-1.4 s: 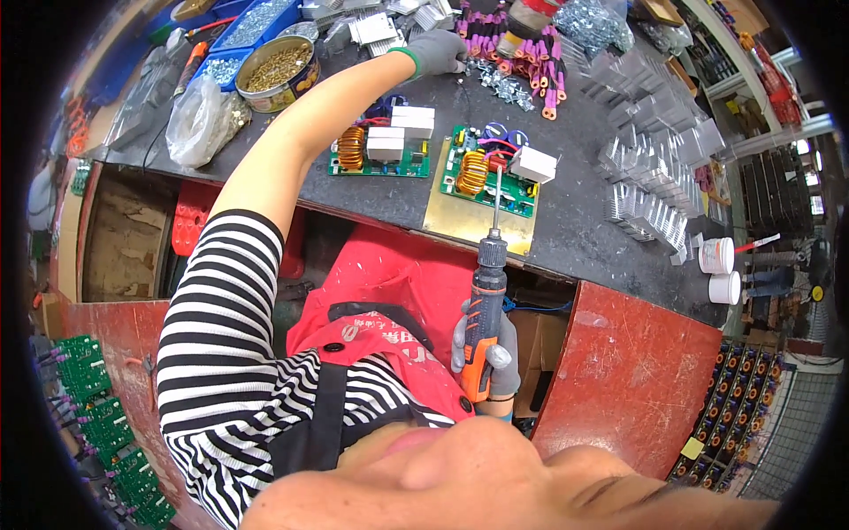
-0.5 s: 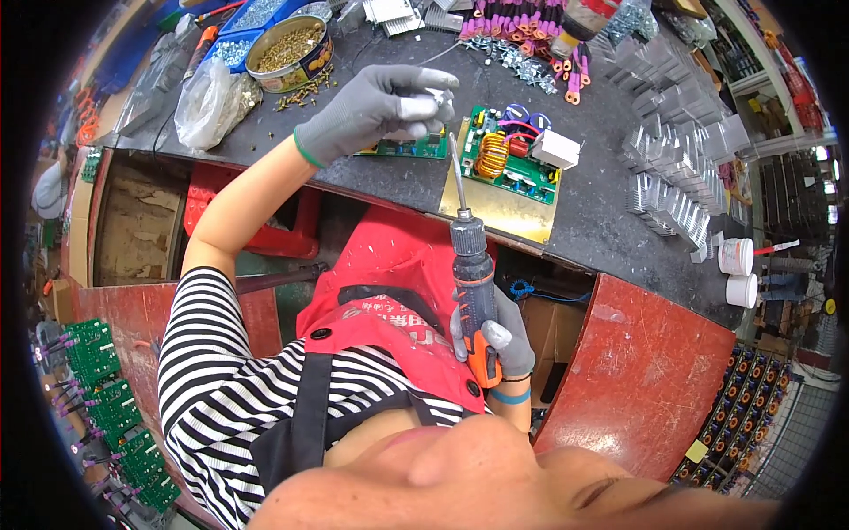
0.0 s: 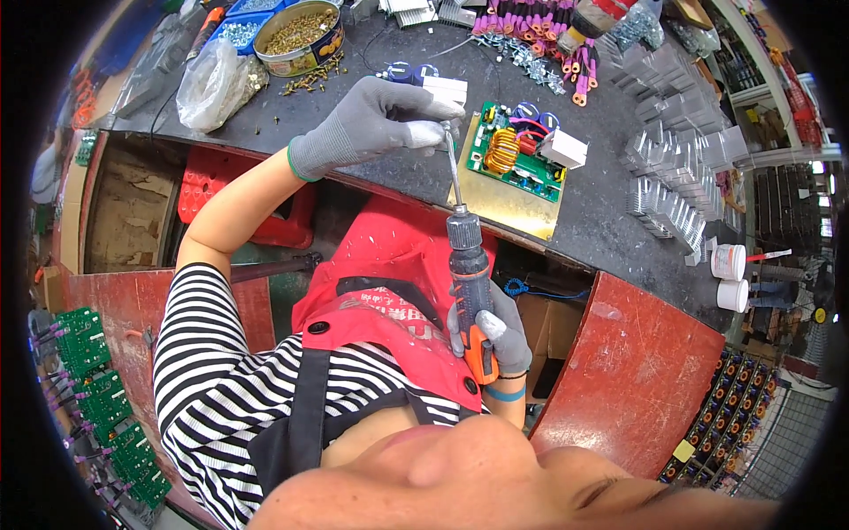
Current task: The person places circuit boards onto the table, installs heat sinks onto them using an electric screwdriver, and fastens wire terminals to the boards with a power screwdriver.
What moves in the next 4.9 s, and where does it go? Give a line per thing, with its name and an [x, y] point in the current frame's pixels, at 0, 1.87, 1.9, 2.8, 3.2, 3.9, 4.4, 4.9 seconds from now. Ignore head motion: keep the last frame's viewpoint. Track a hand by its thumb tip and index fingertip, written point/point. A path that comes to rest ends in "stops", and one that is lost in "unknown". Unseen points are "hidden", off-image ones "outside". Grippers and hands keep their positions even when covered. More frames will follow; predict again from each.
gray and orange electric screwdriver: [471, 281] [493, 253] [491, 253] [537, 285] [546, 317] [523, 315] stops
small metal clip with screw: [447, 126] [511, 114] [509, 113] [594, 148] [604, 188] [574, 193] stops
aluminum heat sink: hidden hidden hidden [509, 84] [533, 168] [534, 166] [534, 168] [529, 162]
left hand: [436, 138]/[453, 118] outside outside [493, 107]/[522, 56] [521, 169]/[551, 155] [532, 172]/[554, 149] [527, 170]/[554, 148] [519, 177]/[552, 150]
right hand: [481, 318]/[456, 280] [481, 280]/[484, 259] [481, 280]/[484, 259] [520, 314]/[521, 290] [505, 368]/[529, 320] [492, 361]/[509, 321] [492, 364]/[508, 320] [487, 363]/[507, 314]

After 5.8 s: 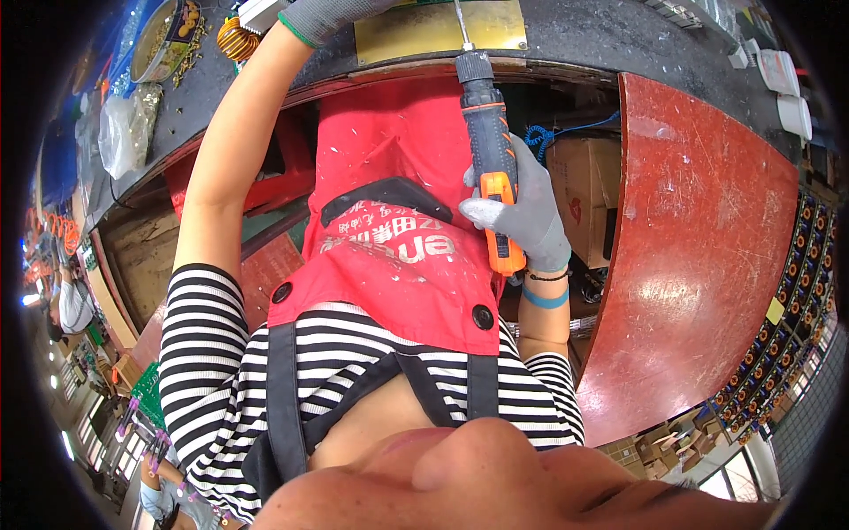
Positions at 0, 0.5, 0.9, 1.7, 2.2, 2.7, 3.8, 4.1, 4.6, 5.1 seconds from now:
gray and orange electric screwdriver: [488, 138] [482, 137] [477, 143] [482, 135] [485, 134] [484, 125] [417, 174] [444, 188] [465, 189] [460, 171]
brass screw: hidden hidden hidden hidden hidden hidden hidden hidden [329, 30] outside
left hand: outside outside outside outside outside outside [190, 53]/[188, 47] [271, 30]/[301, 21] [307, 18]/[344, 20] outside/[376, 6]
right hand: [469, 203]/[484, 146] [444, 205]/[493, 138] [446, 208]/[481, 142] [488, 206]/[454, 138] [521, 194]/[442, 131] [517, 165]/[436, 106] [445, 259]/[414, 176] [470, 281]/[433, 192] [482, 279]/[450, 195] [449, 237]/[480, 152]

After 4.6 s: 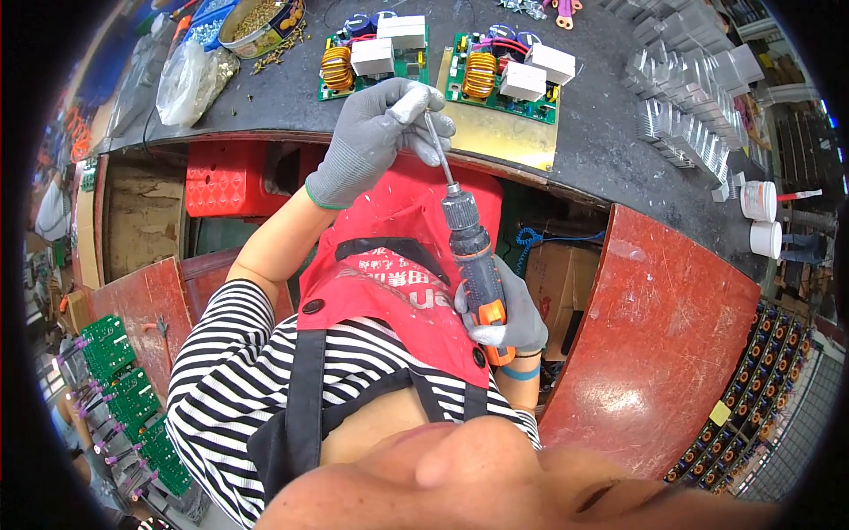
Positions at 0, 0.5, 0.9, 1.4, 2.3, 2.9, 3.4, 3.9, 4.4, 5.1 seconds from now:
gray and orange electric screwdriver: [476, 265] [474, 250] [578, 272] [580, 276] [524, 250] [515, 244] [484, 243] [446, 230] [430, 217] [427, 211]
small aluminum heat sink: hidden hidden hidden [603, 126] [415, 52] hidden hidden hidden hidden hidden
brass screw: [426, 107] [586, 140] [667, 173] [666, 180] [589, 100] [571, 90] hidden hidden hidden hidden
left hand: [417, 90]/[437, 103] [452, 88]/[460, 99] [637, 133]/[638, 94] [601, 130]/[620, 114] [429, 60]/[422, 32] [423, 59]/[418, 43] [424, 68]/[423, 35] [417, 68]/[417, 37] [421, 72]/[422, 33] [419, 72]/[427, 39]
right hand: [473, 336]/[461, 266] [450, 299]/[494, 240] [524, 298]/[561, 271] [529, 303]/[561, 275] [476, 294]/[505, 253] [468, 289]/[499, 245] [442, 290]/[479, 235] [414, 283]/[443, 229] [402, 272]/[427, 220] [398, 266]/[417, 218]

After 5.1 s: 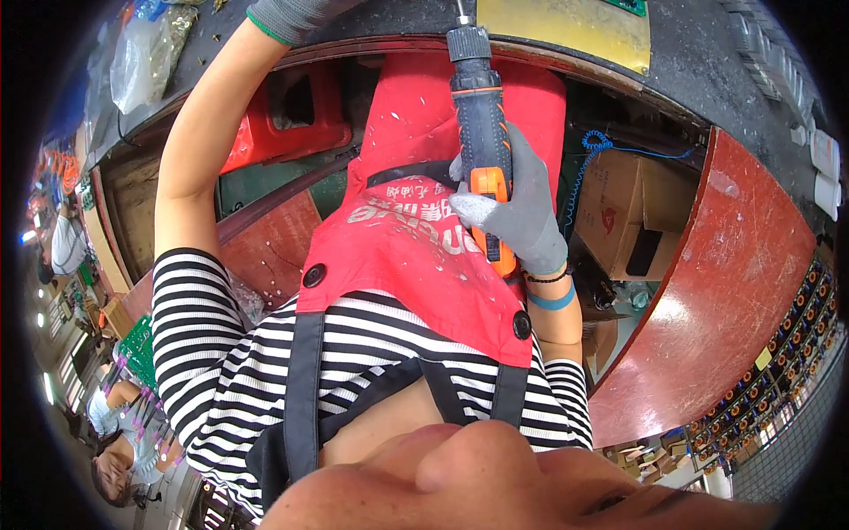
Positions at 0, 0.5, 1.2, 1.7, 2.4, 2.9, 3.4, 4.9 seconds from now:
gray and orange electric screwdriver: [482, 125] [471, 118] [463, 119] [465, 117] [468, 114] [515, 146] [531, 145] [542, 214]
left hand: outside outside outside outside outside outside [171, 10]/[182, 18] outside/[426, 2]
right hand: [451, 204]/[467, 135] [431, 200]/[452, 134] [438, 205]/[442, 137] [434, 204]/[446, 144] [454, 200]/[446, 134] [514, 232]/[498, 157] [523, 231]/[514, 156] [558, 305]/[518, 206]

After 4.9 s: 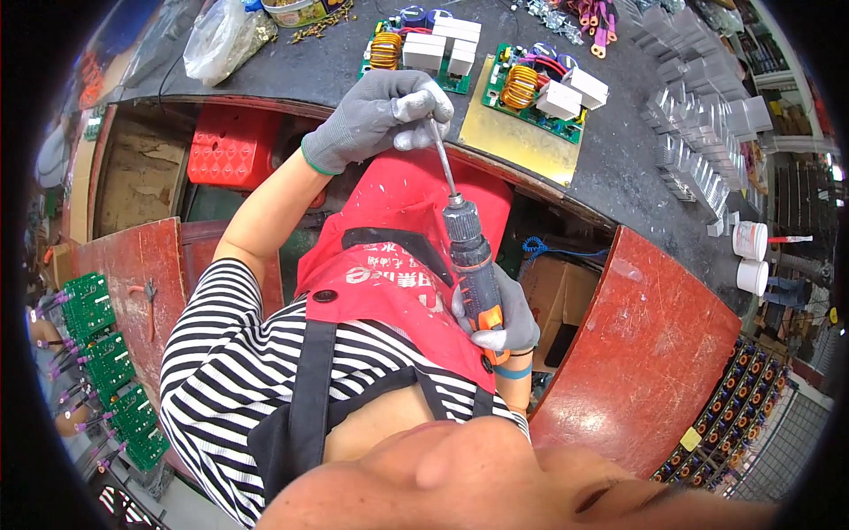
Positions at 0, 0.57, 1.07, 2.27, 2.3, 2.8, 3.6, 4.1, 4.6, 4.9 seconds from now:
gray and orange electric screwdriver: [475, 276] [484, 248] [575, 283] [558, 281] [559, 280] [555, 276] [525, 252] [528, 253] [526, 250] [525, 245]
small aluminum heat sink: hidden hidden [670, 146] [599, 104] [597, 104] [586, 125] hidden hidden hidden hidden
brass screw: [431, 115] [602, 166] [675, 204] [662, 190] [663, 190] [652, 182] hidden hidden hidden hidden
left hand: [421, 99]/[442, 118] [484, 93]/[478, 114] [667, 157]/[677, 131] [598, 121]/[609, 89] [594, 121]/[604, 89] [597, 132]/[607, 111] [593, 121]/[601, 109] [580, 136]/[608, 112] [577, 139]/[609, 116] [571, 139]/[605, 114]
right hand: [479, 342]/[458, 271] [462, 298]/[503, 238] [526, 302]/[562, 280] [512, 299]/[544, 276] [511, 299]/[543, 277] [505, 300]/[538, 275] [495, 294]/[513, 250] [495, 293]/[518, 251] [494, 294]/[514, 251] [494, 287]/[514, 243]

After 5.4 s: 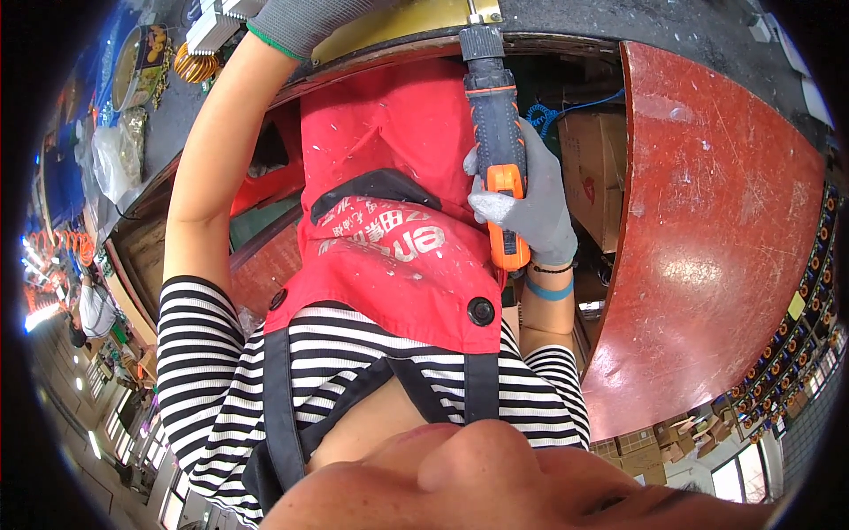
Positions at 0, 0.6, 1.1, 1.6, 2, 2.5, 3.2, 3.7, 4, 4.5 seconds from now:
gray and orange electric screwdriver: [495, 123] [493, 119] [500, 120] [493, 120] [494, 121] [493, 117] [515, 121] [703, 36] hidden hidden
left hand: outside outside outside outside outside outside outside [293, 55]/outside [91, 118]/[89, 118] [134, 86]/[135, 80]
right hand: [476, 197]/[481, 127] [469, 197]/[479, 123] [473, 205]/[484, 133] [465, 203]/[481, 127] [466, 205]/[479, 131] [466, 198]/[480, 128] [504, 213]/[497, 136] [699, 29]/[734, 24] unknown

